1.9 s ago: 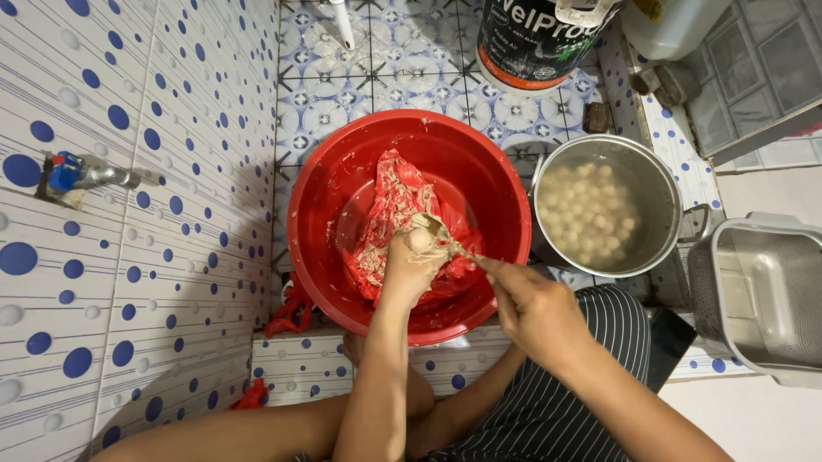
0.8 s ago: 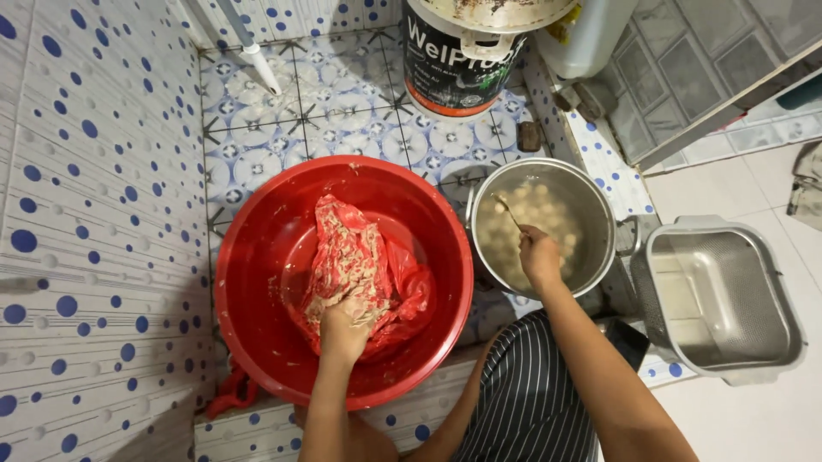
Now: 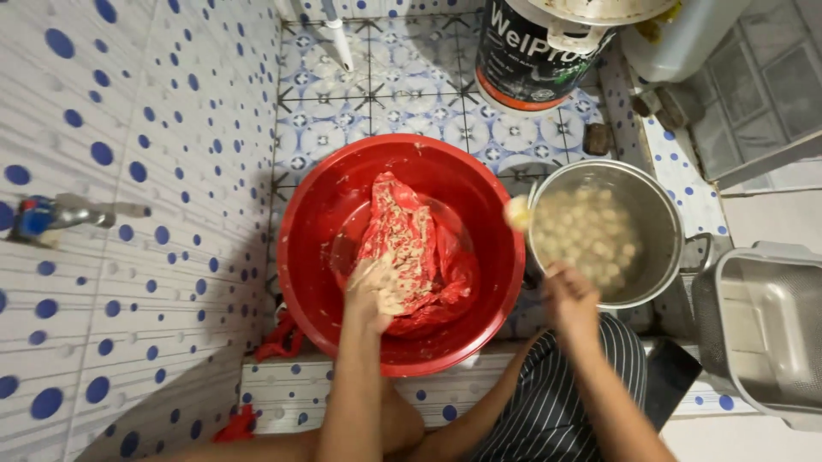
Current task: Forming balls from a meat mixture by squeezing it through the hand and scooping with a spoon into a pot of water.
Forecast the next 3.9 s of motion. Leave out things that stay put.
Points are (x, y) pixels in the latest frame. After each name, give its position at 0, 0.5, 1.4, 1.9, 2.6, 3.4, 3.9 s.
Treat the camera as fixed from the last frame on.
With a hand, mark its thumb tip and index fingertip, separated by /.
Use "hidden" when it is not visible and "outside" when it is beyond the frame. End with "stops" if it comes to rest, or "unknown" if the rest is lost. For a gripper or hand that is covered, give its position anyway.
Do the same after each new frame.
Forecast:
gold metal spoon: (532, 239) (425, 300) (406, 317) (401, 324) (443, 275) (497, 259) (496, 261)
handful of beige meat paste: (380, 285) (391, 288) (393, 281) (387, 269) (366, 275) (393, 273) (396, 275)
left hand: (377, 257)/(375, 265) (367, 248)/(377, 265) (372, 252)/(384, 249) (359, 253)/(381, 240) (352, 255)/(358, 255) (411, 266)/(405, 278) (427, 274)/(416, 276)
right hand: (551, 268)/(543, 279) (451, 326)/(439, 314) (444, 363)/(431, 333) (464, 367)/(437, 334) (491, 316)/(466, 296) (519, 289)/(513, 276) (517, 289)/(511, 276)

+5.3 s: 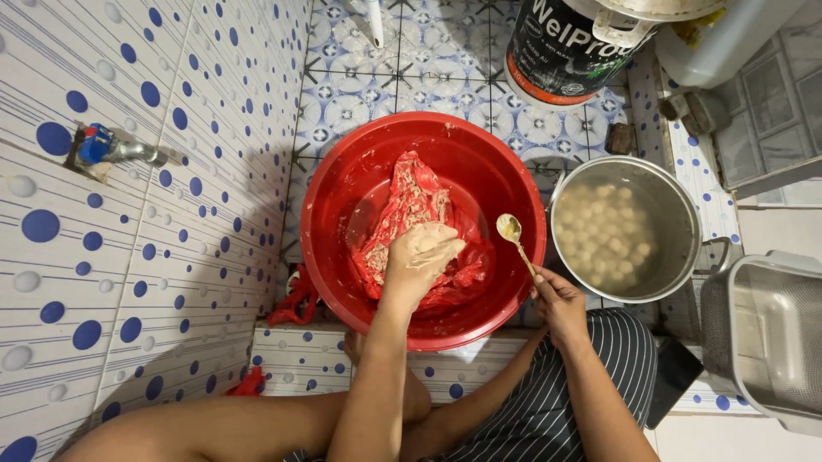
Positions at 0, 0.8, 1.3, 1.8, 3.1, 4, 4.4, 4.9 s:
gold metal spoon: (520, 249) (520, 249) (523, 249) (496, 244) (634, 250) (573, 244) (569, 243) (558, 240)
red plastic bag with meat mixture: (415, 228) (415, 228) (415, 228) (415, 228) (440, 235) (429, 241) (427, 245) (426, 238)
handful of beige meat paste: (430, 243) (434, 244) (432, 246) (441, 250) (420, 268) hidden hidden hidden
left hand: (459, 249)/(449, 235) (466, 254)/(454, 236) (455, 235)/(455, 242) (474, 261)/(462, 247) (440, 279)/(435, 274) (393, 246)/(383, 245) (389, 229)/(377, 223) (399, 223)/(391, 215)
right hand: (539, 276)/(535, 265) (539, 276)/(534, 264) (543, 279)/(537, 267) (542, 297)/(528, 267) (639, 270)/(631, 276) (597, 274)/(589, 277) (587, 274)/(580, 270) (578, 270)/(570, 265)

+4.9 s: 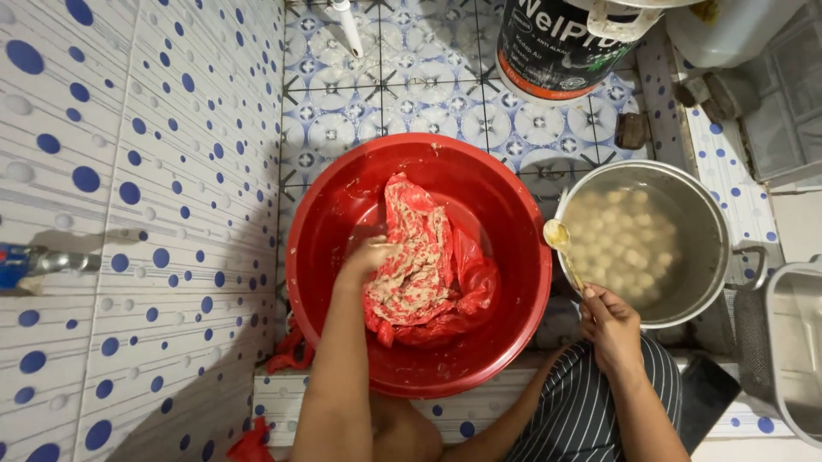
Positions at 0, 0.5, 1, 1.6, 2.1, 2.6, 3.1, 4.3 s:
red plastic bag with meat mixture: (424, 263) (437, 272) (422, 277) (420, 277) (420, 279) (422, 275) (424, 281) (416, 273)
left hand: (393, 251)/(386, 240) (393, 228)/(402, 204) (402, 264)/(395, 252) (455, 283)/(450, 275) (411, 268)/(401, 262) (418, 237)/(430, 241) (398, 233)/(393, 220) (427, 316)/(403, 281)

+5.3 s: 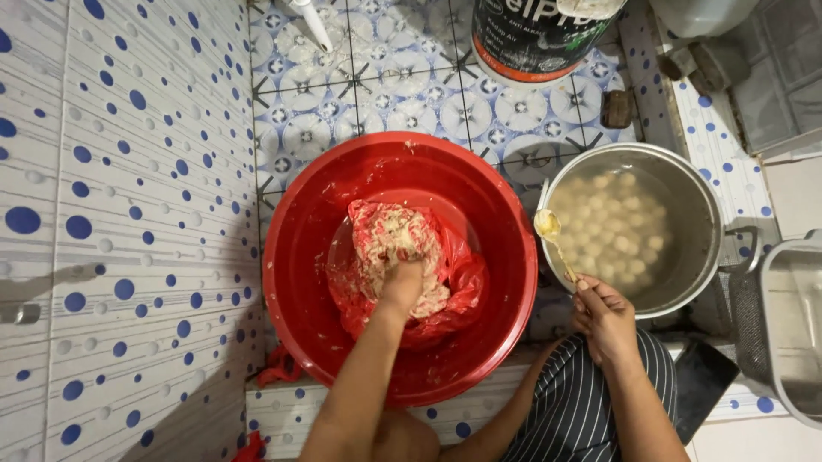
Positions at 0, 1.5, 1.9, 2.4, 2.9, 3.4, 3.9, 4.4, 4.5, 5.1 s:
gold metal spoon: (559, 248) (560, 244) (562, 245) (565, 244) (563, 245) (578, 245) (579, 247) (579, 248) (578, 248) (573, 244)
handful of beige meat paste: hidden hidden hidden (376, 231) (392, 252) (415, 269) (425, 284) stops
left hand: (419, 262)/(414, 264) (405, 240)/(415, 240) (388, 242)/(385, 222) (389, 260)/(389, 234) (423, 258)/(399, 254) (441, 272)/(438, 257) (449, 283)/(446, 289) (462, 293)/(450, 296) (457, 292)/(444, 302) (462, 293)/(448, 283)
right hand: (581, 283)/(573, 275) (583, 280)/(574, 271) (584, 281)/(577, 272) (585, 280)/(578, 272) (585, 281)/(577, 273) (598, 280)/(591, 272) (599, 282)/(594, 273) (599, 284)/(592, 273) (598, 284)/(591, 273) (594, 282)/(585, 271)

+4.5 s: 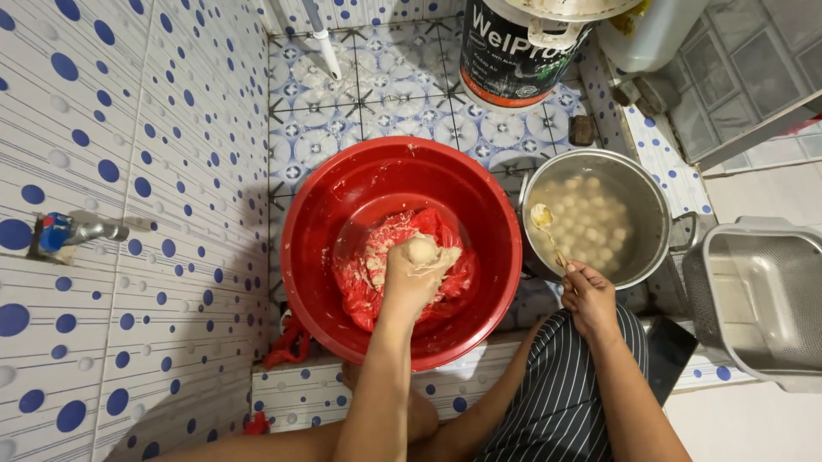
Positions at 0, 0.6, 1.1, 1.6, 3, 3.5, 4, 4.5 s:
gold metal spoon: (551, 237) (546, 234) (545, 236) (542, 233) (446, 227) (432, 248) (535, 243) (593, 196)
handful of beige meat paste: (423, 253) (424, 253) (418, 252) (414, 245) (417, 248) (413, 257) (409, 266) (407, 266)
beige meatball: hidden hidden hidden hidden (416, 244) (410, 246) (516, 226) hidden
left hand: (452, 255)/(441, 263) (456, 256)/(444, 248) (447, 243)/(442, 240) (450, 252)/(430, 255) (445, 259)/(437, 252) (434, 259)/(432, 255) (429, 276)/(423, 260) (426, 276)/(420, 269)
right hand: (569, 266)/(562, 259) (565, 265)/(558, 257) (563, 265)/(556, 258) (564, 263)/(555, 256) (509, 266)/(495, 243) (484, 283)/(467, 259) (564, 272)/(554, 277) (600, 221)/(596, 212)

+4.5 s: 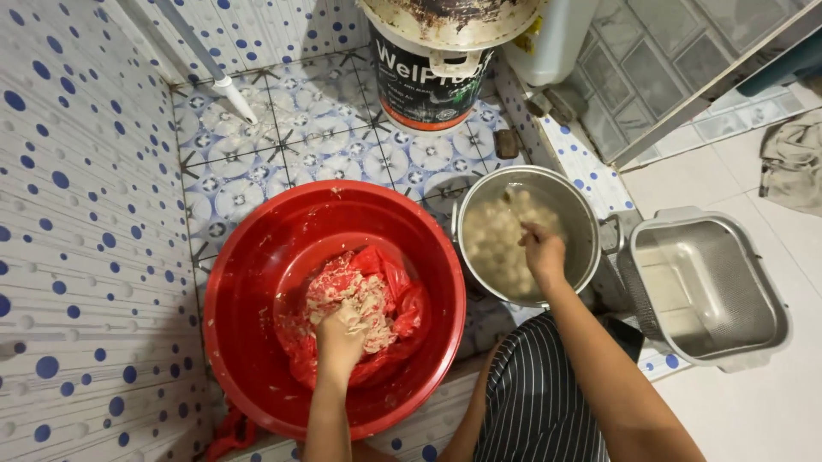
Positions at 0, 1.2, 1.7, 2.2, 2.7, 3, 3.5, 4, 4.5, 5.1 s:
gold metal spoon: (518, 212) (412, 327) (395, 355) (395, 375) (380, 384) (402, 381) (387, 441) outside (471, 418) (472, 386)
red plastic bag with meat mixture: (353, 312) (339, 327) stops
handful of beige meat paste: (347, 318) (365, 339) (370, 345) (356, 336) (368, 335) (366, 325) (367, 349) (383, 381) (390, 361) (384, 411)
left hand: (368, 326)/(361, 319) (361, 301)/(378, 304) (363, 308)/(369, 312) (328, 315)/(345, 309) (355, 314)/(363, 314) (353, 308)/(366, 297) (338, 315)/(344, 337) (358, 358)/(371, 362) (383, 334)/(387, 335) (415, 425)/(409, 399)
right hand: (529, 235)/(524, 226) (448, 368)/(435, 349) (451, 393)/(429, 368) (426, 406)/(412, 394) (438, 435)/(413, 402) (477, 447)/(450, 413) outside/(439, 454) outside outside/(511, 449) (521, 435)/(508, 409)

